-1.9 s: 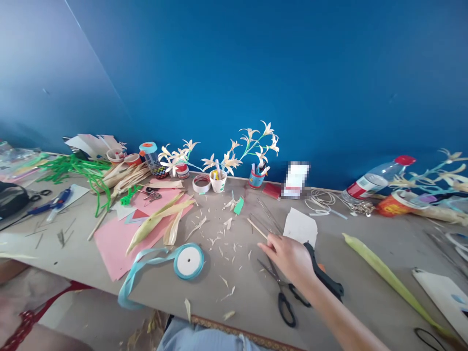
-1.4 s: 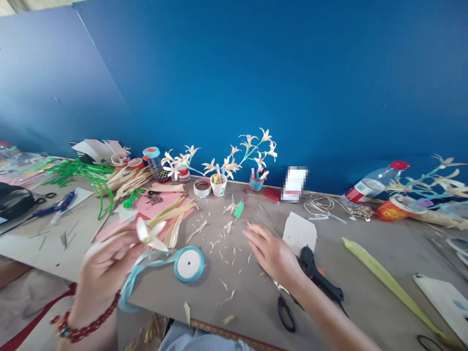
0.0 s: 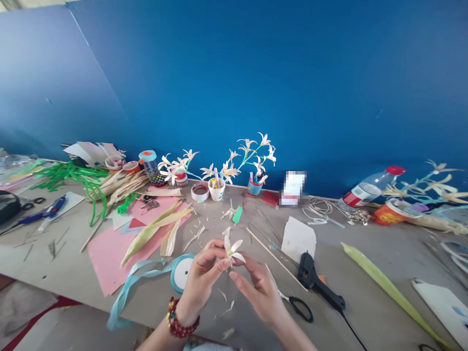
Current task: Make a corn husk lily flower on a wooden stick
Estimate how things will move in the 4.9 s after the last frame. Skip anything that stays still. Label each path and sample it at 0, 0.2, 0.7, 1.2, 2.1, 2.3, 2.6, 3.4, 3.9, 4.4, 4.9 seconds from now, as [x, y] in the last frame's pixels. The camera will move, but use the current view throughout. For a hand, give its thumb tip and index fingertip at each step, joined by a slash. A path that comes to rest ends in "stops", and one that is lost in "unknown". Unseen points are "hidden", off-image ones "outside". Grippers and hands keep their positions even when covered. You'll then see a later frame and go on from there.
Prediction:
corn husk lily flower: [230, 253] [232, 255] [243, 279] [247, 271] [219, 249] [219, 249] [219, 248] [242, 256] [238, 256] stops
small corn husk petal: [227, 231] [227, 231] [227, 231] [227, 231] [232, 234] [234, 235] [235, 236] [255, 243] hidden hidden hidden
left hand: [230, 259]/[233, 263] [231, 261]/[231, 267] [246, 287]/[246, 290] [240, 270]/[244, 275] [214, 254]/[214, 262] [214, 254]/[215, 262] [215, 254]/[215, 261] [241, 262]/[241, 267] [236, 260]/[236, 266] stops
right hand: [232, 271]/[228, 266] [241, 266]/[236, 265] [246, 266]/[231, 268] [261, 256]/[254, 253] [230, 238]/[224, 236] [229, 235]/[225, 238] [239, 232]/[234, 224] [255, 243]/[255, 244] [282, 258]/[278, 245] [322, 290]/[319, 277] [325, 292]/[320, 276]

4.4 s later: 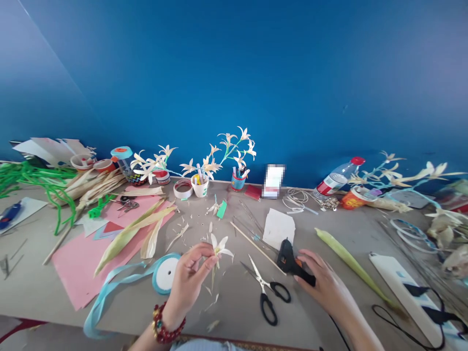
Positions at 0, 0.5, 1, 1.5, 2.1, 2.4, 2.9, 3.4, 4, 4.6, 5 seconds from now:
corn husk lily flower: [218, 251] [218, 249] [222, 246] [226, 245] [228, 248] [228, 249] [229, 249] [230, 249] [230, 248] [230, 249] [224, 248]
black hot glue gun: [292, 262] [291, 260] [330, 247] [282, 271] [260, 287] [256, 285] [254, 285] [254, 285] [253, 286] [256, 284] [289, 256]
left hand: [215, 255]/[215, 262] [215, 255]/[215, 261] [220, 251]/[220, 258] [223, 251]/[221, 260] [225, 254]/[224, 263] [224, 256]/[225, 264] [224, 256]/[225, 265] [225, 256]/[226, 264] [224, 256]/[226, 264] [225, 257]/[227, 266] [221, 255]/[220, 265]
right hand: [298, 273]/[296, 261] [300, 274]/[296, 260] [327, 255]/[314, 250] [265, 277]/[263, 285] [254, 290]/[253, 290] [254, 287]/[254, 292] [254, 286]/[255, 290] [255, 286]/[254, 287] [255, 287]/[253, 287] [256, 287]/[255, 284] [281, 260]/[286, 253]

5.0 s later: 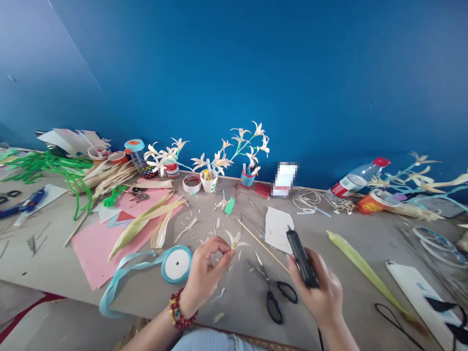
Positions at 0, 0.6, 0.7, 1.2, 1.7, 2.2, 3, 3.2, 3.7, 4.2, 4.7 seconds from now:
corn husk lily flower: [234, 245] [230, 245] [235, 248] [236, 252] [234, 240] [239, 244] [239, 246] [239, 247] [240, 247] [241, 246] [244, 255]
small corn husk petal: hidden hidden hidden [253, 247] [260, 250] [252, 257] [242, 249] [242, 249] [242, 251] [243, 252] [248, 269]
left hand: [231, 251]/[229, 260] [227, 251]/[225, 259] [231, 255]/[229, 261] [232, 259]/[229, 264] [232, 247]/[231, 255] [238, 251]/[236, 259] [238, 254]/[236, 261] [239, 254]/[237, 262] [240, 255]/[237, 264] [240, 254]/[237, 261] [239, 260]/[240, 265]
right hand: [292, 261]/[297, 255] [298, 262]/[298, 254] [293, 257]/[288, 257] [260, 244]/[258, 245] [269, 252]/[262, 248] [265, 255]/[258, 256] [251, 252]/[241, 248] [249, 252]/[239, 247] [249, 252]/[238, 244] [253, 257]/[255, 254] [245, 259]/[250, 264]

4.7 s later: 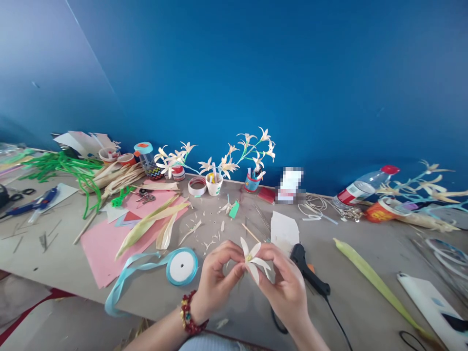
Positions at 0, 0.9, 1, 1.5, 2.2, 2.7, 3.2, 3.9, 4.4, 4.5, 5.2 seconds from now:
corn husk lily flower: [250, 259] [251, 264] [251, 264] [251, 263] [251, 258] [253, 267] [239, 248] [237, 245] [240, 249] [241, 249] [239, 257]
small corn husk petal: [254, 273] [256, 277] [256, 277] [256, 276] [254, 267] [256, 282] hidden hidden hidden hidden hidden
left hand: [245, 264]/[246, 269] [244, 268]/[249, 272] [245, 269]/[249, 273] [243, 268]/[249, 272] [247, 263]/[247, 270] [250, 272]/[251, 277] [239, 256]/[239, 263] [237, 253]/[237, 259] [240, 260]/[239, 266] [240, 261]/[241, 263] [241, 264]/[243, 270]
right hand: [251, 263]/[256, 269] [254, 267]/[254, 269] [255, 267]/[254, 269] [255, 265]/[254, 267] [254, 262]/[255, 265] [255, 270]/[258, 272] [259, 272]/[255, 274] [243, 264]/[238, 254] [243, 265]/[243, 270] stops

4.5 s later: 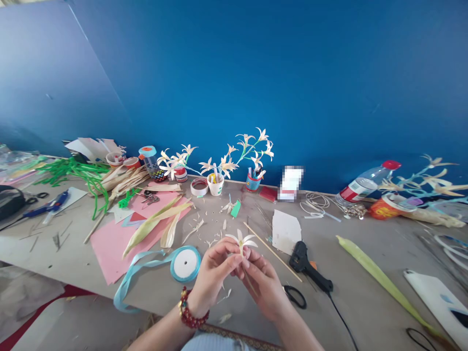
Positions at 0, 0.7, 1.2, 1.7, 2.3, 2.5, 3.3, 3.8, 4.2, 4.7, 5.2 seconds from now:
corn husk lily flower: [241, 244] [239, 251] [226, 250] [201, 238] [213, 243] [213, 243] [224, 242] [234, 240] stops
black hot glue gun: [306, 264] [306, 264] [306, 264] [305, 263] [305, 262] [308, 263] [354, 256] [263, 273] [264, 273] [262, 272] [258, 271]
left hand: [240, 255]/[241, 258] [241, 258]/[243, 264] [223, 251]/[228, 257] [200, 243]/[205, 247] [212, 247]/[217, 250] [212, 249]/[217, 252] [223, 247]/[227, 255] [234, 247]/[235, 254] stops
right hand: [243, 260]/[243, 262] [245, 262]/[243, 261] [266, 253]/[264, 256] [268, 225]/[264, 228] [314, 276]/[309, 264] [316, 274]/[312, 263] [327, 262]/[325, 261] [262, 283]/[259, 275] [265, 282]/[262, 273] [266, 280]/[261, 274] [267, 278]/[260, 274]

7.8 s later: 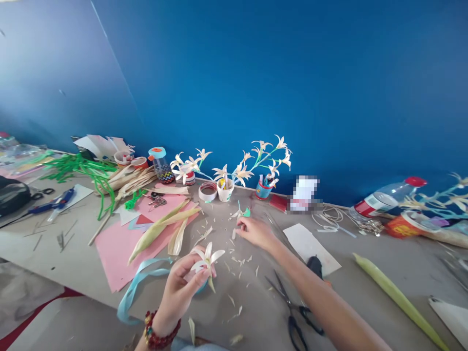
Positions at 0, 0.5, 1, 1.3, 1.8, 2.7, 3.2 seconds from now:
corn husk lily flower: [208, 260] [214, 252] [243, 253] [249, 257] [255, 261] stops
small corn husk petal: [234, 234] [235, 233] [259, 260] [265, 268] [272, 277] [268, 273] [267, 273]
left hand: [206, 269]/[212, 276] [213, 260]/[214, 267] [245, 262]/[244, 265] [252, 268]/[249, 269] [257, 271]/[255, 277] stops
right hand: [239, 231]/[238, 228] [236, 231]/[239, 232] [266, 255]/[268, 257] [274, 267]/[268, 255] [269, 276]/[269, 276] [267, 268]/[264, 270] [266, 267]/[263, 269]

